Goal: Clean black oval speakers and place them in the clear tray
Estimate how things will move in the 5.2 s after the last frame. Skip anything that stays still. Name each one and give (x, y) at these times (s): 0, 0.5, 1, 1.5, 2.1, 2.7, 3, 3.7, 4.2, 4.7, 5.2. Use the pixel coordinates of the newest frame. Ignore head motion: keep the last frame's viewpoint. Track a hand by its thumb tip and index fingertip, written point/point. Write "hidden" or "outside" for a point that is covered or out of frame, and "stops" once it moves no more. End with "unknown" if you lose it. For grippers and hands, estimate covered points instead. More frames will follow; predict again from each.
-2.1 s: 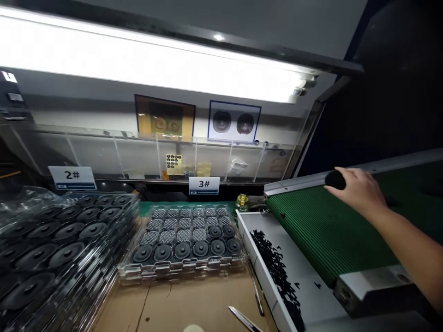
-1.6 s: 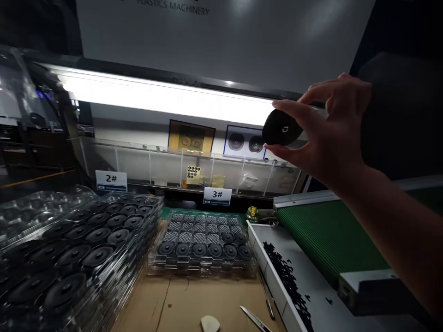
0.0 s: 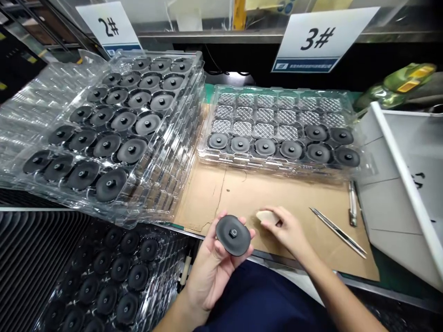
black oval speaker: (233, 235) (251, 252) (243, 240) (278, 274) outside (260, 312) (223, 251) (239, 283) outside outside outside
cream wedge-shaped sponge: (267, 218) (251, 243) (292, 237) outside hidden (254, 249) (278, 222) (240, 289) outside hidden hidden
left hand: (223, 241)/(227, 214) (246, 274)/(241, 225) (235, 247)/(239, 221) (291, 302)/(273, 237) outside/(320, 312) (235, 317)/(257, 262) (206, 254)/(220, 223) (233, 280)/(238, 235) outside/(299, 260) unknown
right hand: (262, 219)/(259, 213) (285, 264)/(264, 251) (291, 236)/(283, 228) (320, 325)/(298, 315) unknown

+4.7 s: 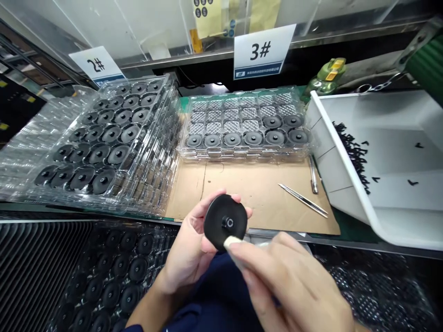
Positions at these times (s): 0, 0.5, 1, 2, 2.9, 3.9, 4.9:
black oval speaker: (226, 222) (226, 241) (214, 246) (214, 235) (222, 242) (226, 228) (246, 135)
cream wedge-shaped sponge: (234, 245) (218, 212) (205, 226) (207, 213) (205, 220) (244, 201) (244, 201)
left hand: (229, 244)/(228, 192) (226, 247)/(230, 208) (201, 241)/(226, 227) (203, 232)/(220, 217) (205, 229)/(228, 216) (234, 247)/(196, 200) (238, 138)/(238, 140)
right hand: (247, 247)/(231, 227) (231, 250)/(213, 230) (208, 232)/(198, 228) (230, 221)/(211, 211) (235, 214)/(215, 208) (262, 221)/(256, 208) (270, 206)/(262, 209)

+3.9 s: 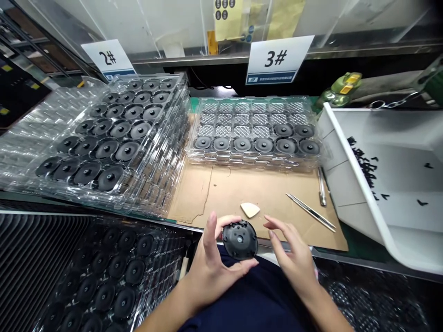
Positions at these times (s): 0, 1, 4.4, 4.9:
black oval speaker: (239, 240) (257, 146) (262, 128) (262, 128)
black oval speaker: (152, 113) (152, 113) (152, 113) (144, 105)
left hand: (245, 260)/(211, 207) (252, 145)/(252, 147) (136, 99)/(133, 106) (148, 98)/(144, 102)
right hand: (272, 233)/(266, 219) (277, 216)/(269, 219) unknown

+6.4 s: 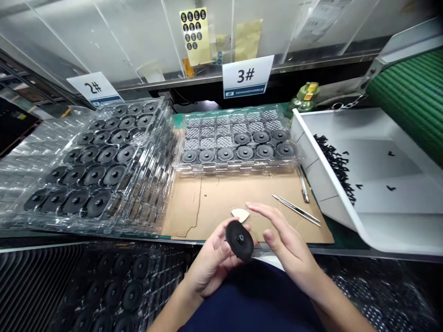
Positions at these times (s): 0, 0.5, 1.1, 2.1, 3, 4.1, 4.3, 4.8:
black oval speaker: (239, 240) (227, 232) (231, 238) (247, 230) (244, 224) (234, 240) (226, 244) (223, 247)
left hand: (232, 244)/(238, 220) (229, 247)/(218, 215) (221, 236)/(233, 222) (237, 213)/(262, 228) (234, 219)/(249, 211) (230, 249)/(231, 225) (221, 256)/(222, 223) (214, 256)/(220, 225)
right hand: (263, 235)/(247, 211) (244, 285)/(231, 246) (250, 262)/(238, 218) (281, 229)/(247, 224) (290, 222)/(267, 236) (239, 315)/(234, 271) (266, 285)/(271, 252) (279, 271)/(283, 245)

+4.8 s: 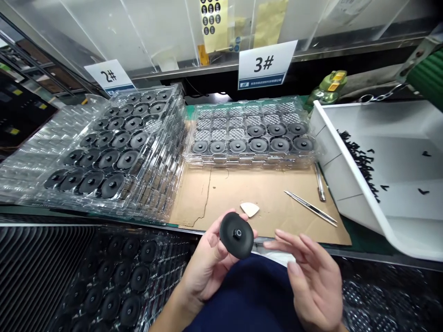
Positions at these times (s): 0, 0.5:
black oval speaker: (236, 235) (243, 242)
left hand: (228, 242)/(233, 213) (232, 242)/(245, 220)
right hand: (296, 265)/(304, 238) (267, 243)/(267, 201)

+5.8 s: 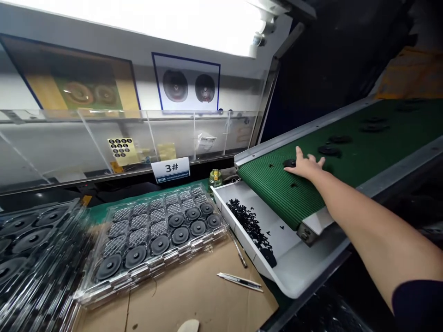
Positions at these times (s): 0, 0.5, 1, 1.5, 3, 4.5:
black oval speaker: hidden (276, 81) outside outside outside outside
cream wedge-shaped sponge: (189, 326) (189, 326) (189, 326) (189, 326) outside (207, 325)

